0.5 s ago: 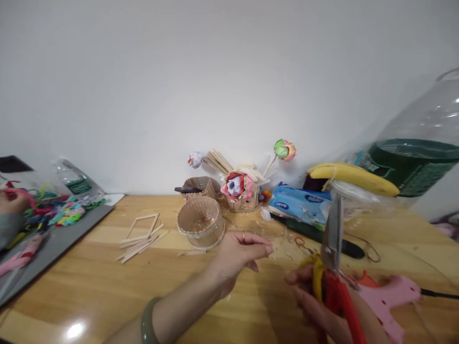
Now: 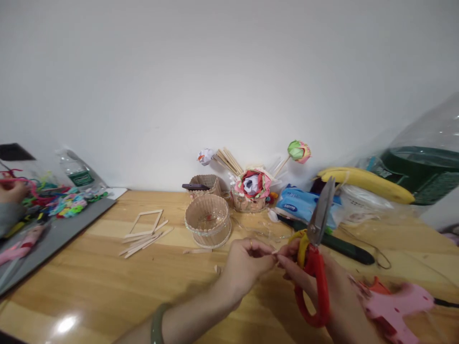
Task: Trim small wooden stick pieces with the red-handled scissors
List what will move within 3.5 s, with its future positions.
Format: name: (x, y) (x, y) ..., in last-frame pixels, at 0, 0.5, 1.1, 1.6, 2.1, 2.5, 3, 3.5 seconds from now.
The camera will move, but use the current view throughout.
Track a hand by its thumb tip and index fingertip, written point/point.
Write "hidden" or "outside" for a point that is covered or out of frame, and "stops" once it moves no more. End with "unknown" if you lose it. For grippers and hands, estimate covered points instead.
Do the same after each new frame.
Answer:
red and yellow handled scissors: (314, 237) (330, 231) (361, 236) (355, 231) (350, 231) (318, 238) (314, 241) (311, 243)
small wooden stick piece: hidden hidden hidden hidden hidden (282, 248) (280, 259) (282, 261)
left hand: (281, 255)/(277, 257) (266, 247)/(271, 246) (276, 261)/(284, 264) (278, 264)/(282, 262) (279, 262)/(284, 261) (284, 250)/(280, 248) (282, 250)/(281, 249) (287, 268)/(284, 261)
right hand: (274, 255)/(284, 255) (295, 243)/(303, 248) (315, 248)/(319, 250) (309, 243)/(319, 249) (305, 243)/(316, 248) (286, 251)/(296, 256) (280, 258)/(291, 261) (278, 259)/(291, 256)

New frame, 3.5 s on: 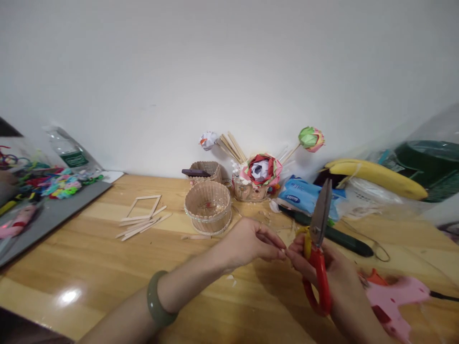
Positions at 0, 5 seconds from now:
red and yellow handled scissors: (317, 235) (340, 257)
left hand: (291, 259)/(287, 252) (247, 258)/(253, 266)
right hand: (281, 250)/(293, 247) (298, 262)/(296, 269)

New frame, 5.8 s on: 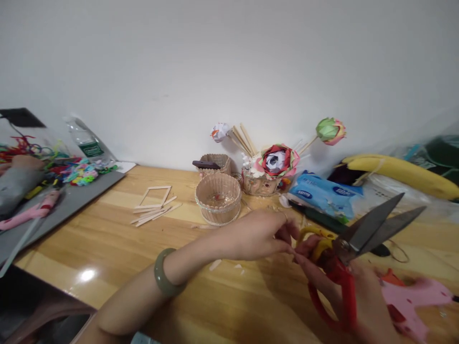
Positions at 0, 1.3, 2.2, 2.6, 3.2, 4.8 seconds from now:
red and yellow handled scissors: (344, 247) (314, 251) (310, 246) (311, 247) (308, 247) (304, 242)
small wooden stick piece: (293, 250) (301, 213) (295, 212) (296, 212) (293, 213) (288, 211)
left hand: (291, 252)/(295, 243) (304, 213)/(295, 212) (300, 213)/(292, 213) (300, 214)/(290, 214) (297, 214)/(289, 215) (291, 214)/(291, 215)
right hand: (298, 250)/(301, 253) (289, 266)/(294, 261) (297, 266)/(306, 281) (289, 264)/(307, 278) (295, 267)/(299, 275) (289, 261)/(302, 275)

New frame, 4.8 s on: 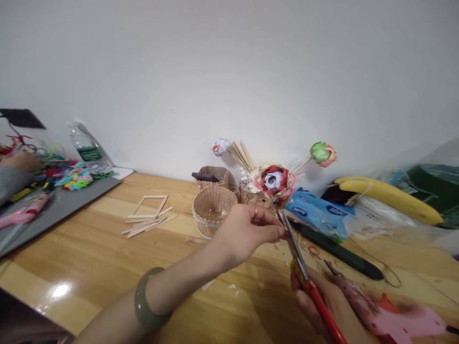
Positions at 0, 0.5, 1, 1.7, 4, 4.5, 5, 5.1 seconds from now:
red and yellow handled scissors: (299, 262) (301, 263) (301, 263) (301, 263) hidden hidden (327, 254) (301, 253)
small wooden stick piece: (284, 229) (288, 231) (287, 229) (288, 228) hidden outside (255, 325) (250, 320)
left hand: (287, 233)/(287, 234) (288, 232)/(287, 231) (290, 232)/(287, 231) (288, 229)/(285, 229) (265, 249)/(264, 245) outside outside outside

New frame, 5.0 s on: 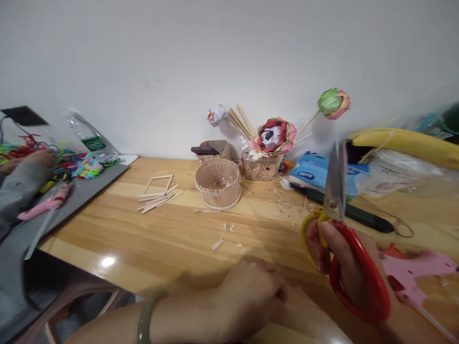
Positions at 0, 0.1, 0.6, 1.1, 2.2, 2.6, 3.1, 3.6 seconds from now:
red and yellow handled scissors: (334, 207) (306, 211) (283, 229) (277, 225) stops
small wooden stick piece: (261, 273) (257, 269) (236, 252) (236, 253) (239, 252) stops
left hand: (277, 299)/(285, 299) (262, 287)/(268, 289) (232, 247)/(238, 251) (229, 232)/(233, 238) (233, 256)/(233, 255) (233, 254)/(234, 255) (237, 253)/(236, 257) (235, 250)/(235, 256)
right hand: (313, 223)/(315, 252) (294, 229)/(312, 256) (287, 240)/(292, 240) unknown

